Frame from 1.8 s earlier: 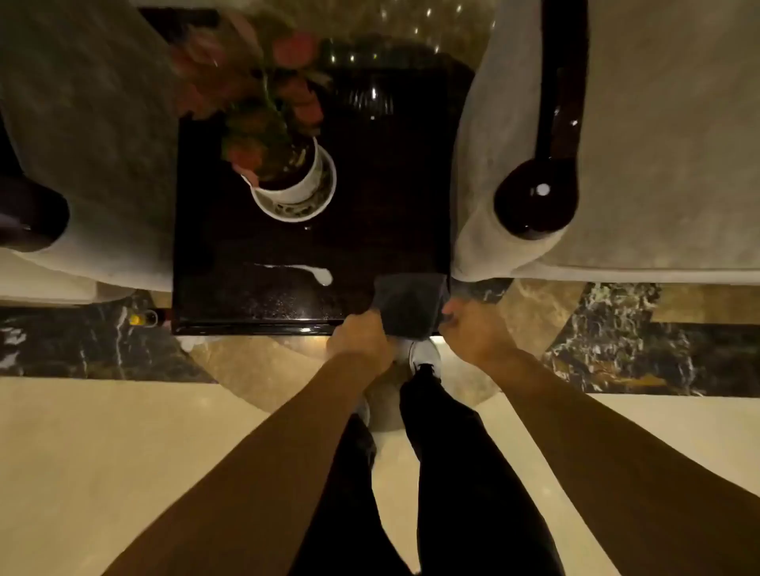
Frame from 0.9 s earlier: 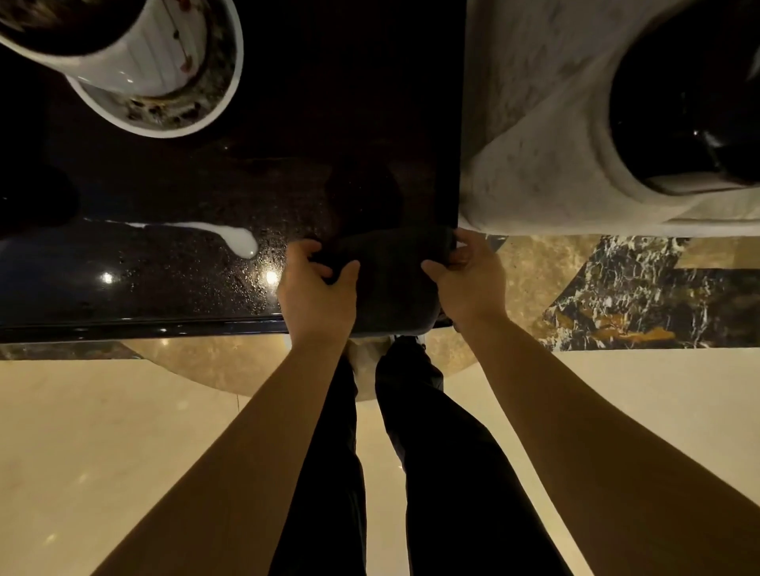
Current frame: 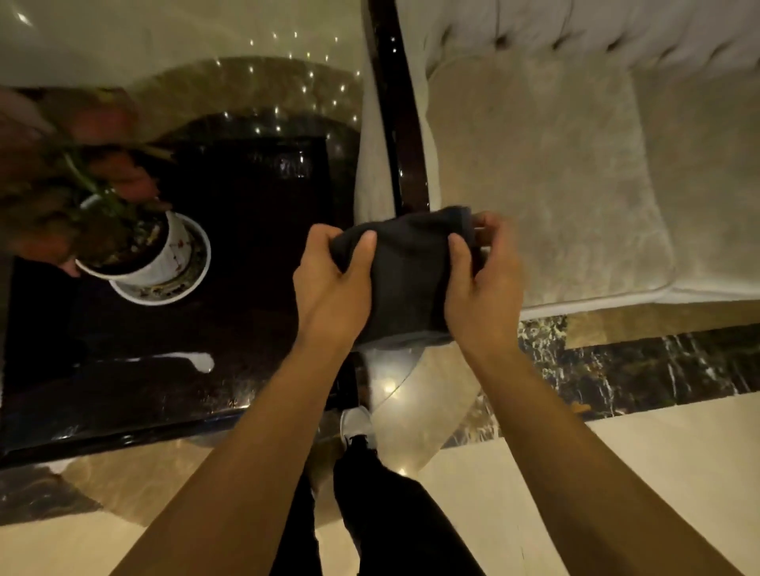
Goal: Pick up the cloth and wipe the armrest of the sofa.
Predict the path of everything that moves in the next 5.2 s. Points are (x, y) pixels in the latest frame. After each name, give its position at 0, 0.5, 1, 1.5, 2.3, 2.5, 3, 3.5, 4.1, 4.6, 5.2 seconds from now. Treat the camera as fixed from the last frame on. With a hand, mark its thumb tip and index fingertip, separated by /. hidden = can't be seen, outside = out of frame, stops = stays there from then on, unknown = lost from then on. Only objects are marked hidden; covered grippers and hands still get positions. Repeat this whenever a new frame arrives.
dark grey folded cloth: (406, 277) (400, 218) (398, 201) (396, 184) (390, 106) (405, 166) (374, 41) outside outside outside outside
left hand: (369, 234)/(355, 246) (374, 305)/(359, 263) (432, 285)/(379, 229) (430, 286)/(373, 238) (444, 247)/(387, 204) (441, 240)/(388, 211) (413, 137)/(378, 114) outside outside outside outside
right hand: (458, 233)/(468, 217) (379, 243)/(370, 198) (380, 207)/(396, 160) (381, 198)/(395, 150) (374, 123)/(385, 55) (382, 190)/(394, 122) (353, 69)/outside outside outside outside outside

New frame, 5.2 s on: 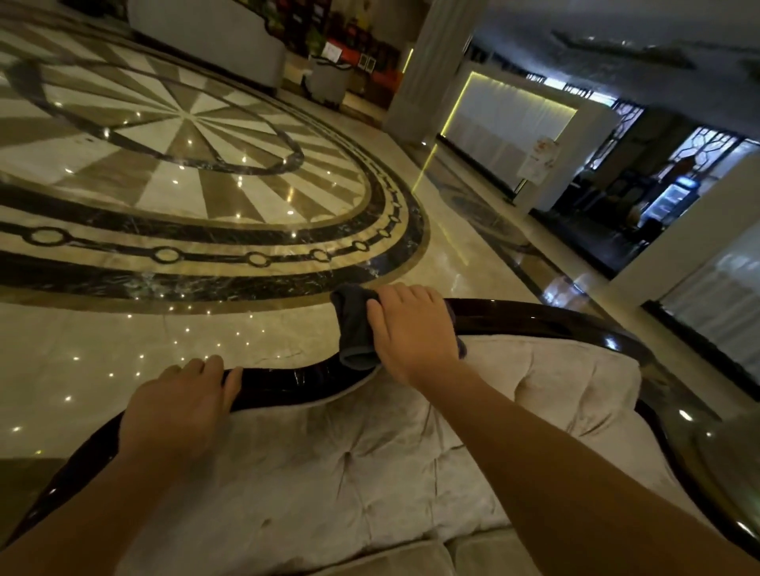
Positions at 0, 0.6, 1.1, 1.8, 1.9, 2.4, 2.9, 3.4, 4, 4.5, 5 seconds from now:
dark grey folded cloth: (389, 328) (528, 328) (605, 335) (605, 336) (604, 337) (635, 355) (606, 380) (648, 423) outside outside outside
left hand: (231, 400)/(226, 377) (473, 302)/(458, 299) (554, 310)/(534, 314) (545, 311)/(538, 319) (546, 317)/(546, 326) (609, 326)/(600, 333) (633, 348)/(617, 341) (626, 396)/(608, 383) outside/(725, 527) outside outside
right hand: (375, 298)/(379, 306) (525, 300)/(507, 301) (608, 319)/(603, 329) (613, 324)/(606, 328) (606, 318)/(594, 326) (640, 337)/(627, 339) (607, 381)/(600, 381) (654, 417)/(646, 415) outside outside outside

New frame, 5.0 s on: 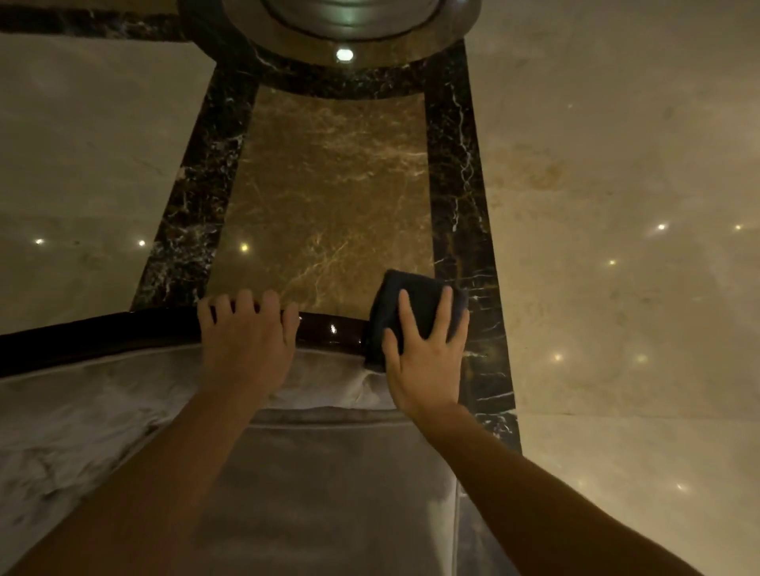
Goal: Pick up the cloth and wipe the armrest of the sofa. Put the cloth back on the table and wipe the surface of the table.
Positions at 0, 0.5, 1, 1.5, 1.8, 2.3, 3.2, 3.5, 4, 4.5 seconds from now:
dark grey folded cloth: (416, 321) (462, 315) (452, 512) hidden hidden hidden hidden hidden hidden hidden
left hand: (285, 309)/(261, 325) (288, 309)/(262, 311) (334, 494)/(394, 462) unknown
right hand: (390, 333)/(405, 296) (450, 281)/(464, 305) (442, 486)/(430, 502) unknown

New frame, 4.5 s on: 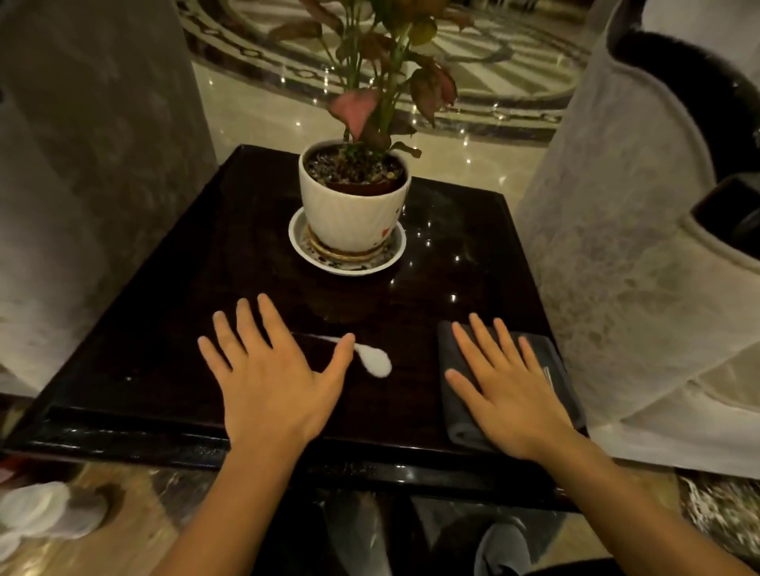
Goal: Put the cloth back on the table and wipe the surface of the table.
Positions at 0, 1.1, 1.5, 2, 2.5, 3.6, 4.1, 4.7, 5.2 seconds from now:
dark grey folded cloth: (505, 382) (497, 349) (478, 369) (454, 375) (408, 389) (284, 315) (464, 398) (540, 437) (510, 351)
left hand: (348, 337)/(262, 300) (254, 352)/(186, 298) (255, 358)/(193, 304) (253, 356)/(191, 302) (254, 357)/(191, 304) (224, 349)/(185, 305) (272, 352)/(202, 305) (455, 374)/(422, 315) (457, 375)/(422, 313)
right hand: (455, 369)/(459, 321) (455, 328)/(465, 291) (435, 372)/(415, 327) (415, 386)/(391, 337) (362, 410)/(338, 358) (230, 331)/(206, 294) (422, 417)/(392, 371) (497, 433)/(489, 376) (472, 341)/(468, 300)

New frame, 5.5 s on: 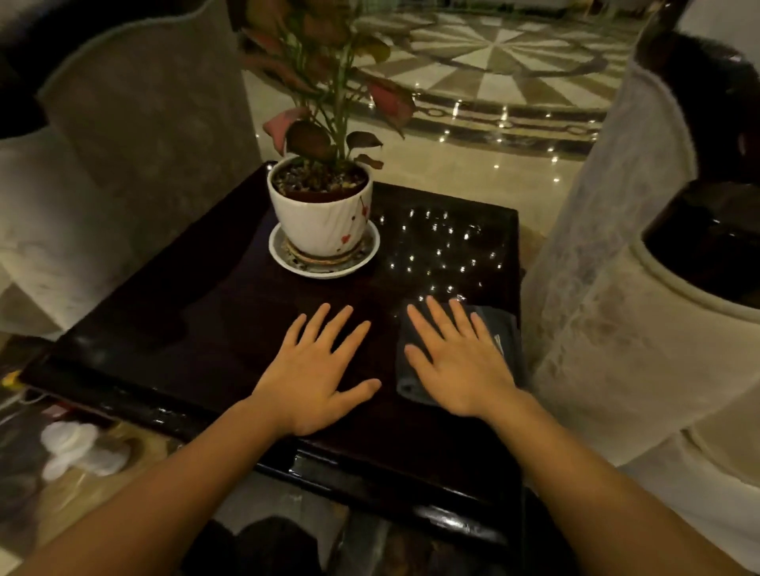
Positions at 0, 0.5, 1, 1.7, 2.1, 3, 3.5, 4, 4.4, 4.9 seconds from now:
dark grey folded cloth: (458, 355) (462, 250) (459, 350) (453, 343) (447, 296) (440, 285) (330, 339) (393, 252) (442, 240) (482, 224)
plant in white pot with saucer: (322, 219) (322, 219) (322, 219) (322, 219) (322, 219) (275, 230) (220, 223) (228, 211) (235, 208) (234, 207)
left hand: (377, 380)/(368, 318) (377, 382)/(374, 320) (377, 379)/(368, 318) (379, 378)/(370, 320) (310, 285)/(312, 286) (240, 262)/(244, 272) (213, 263)/(207, 269) (220, 248)/(216, 259) (239, 245)/(234, 260) (238, 247)/(243, 252)
right hand: (411, 342)/(414, 301) (420, 240)/(431, 219) (417, 334)/(424, 294) (406, 335)/(412, 294) (401, 280)/(411, 252) (394, 273)/(404, 244) (288, 372)/(263, 333) (357, 263)/(345, 237) (403, 220)/(421, 204) (445, 205)/(469, 193)

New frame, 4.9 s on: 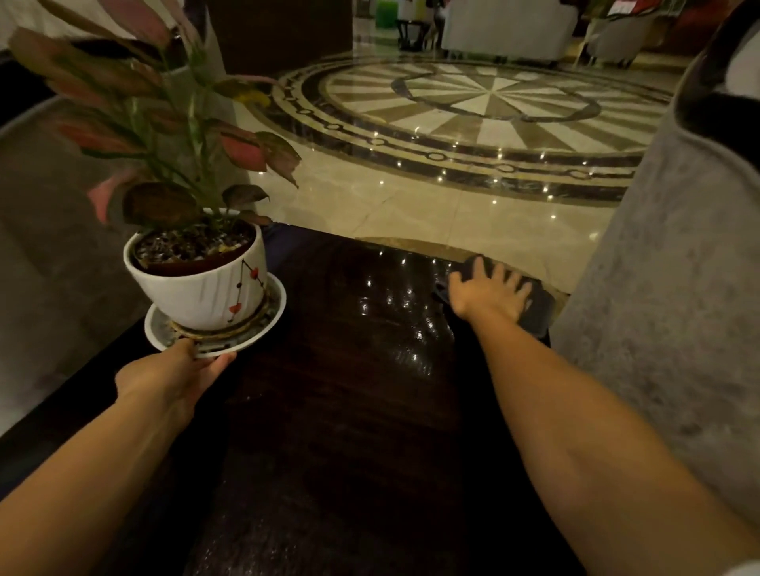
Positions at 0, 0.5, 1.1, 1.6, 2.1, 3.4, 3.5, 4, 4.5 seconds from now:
dark grey folded cloth: (499, 297) (382, 307) (388, 460) (381, 480) (374, 503) (245, 316) (311, 281) (187, 308) (270, 264)
plant in white pot with saucer: (202, 289) (203, 286) (231, 277) (309, 294) (393, 312) stops
left hand: (203, 340)/(212, 341) (209, 343)/(219, 342) (264, 327)/(228, 331) unknown
right hand: (455, 275)/(481, 259) (340, 314)/(333, 287) (315, 471)/(323, 401) unknown

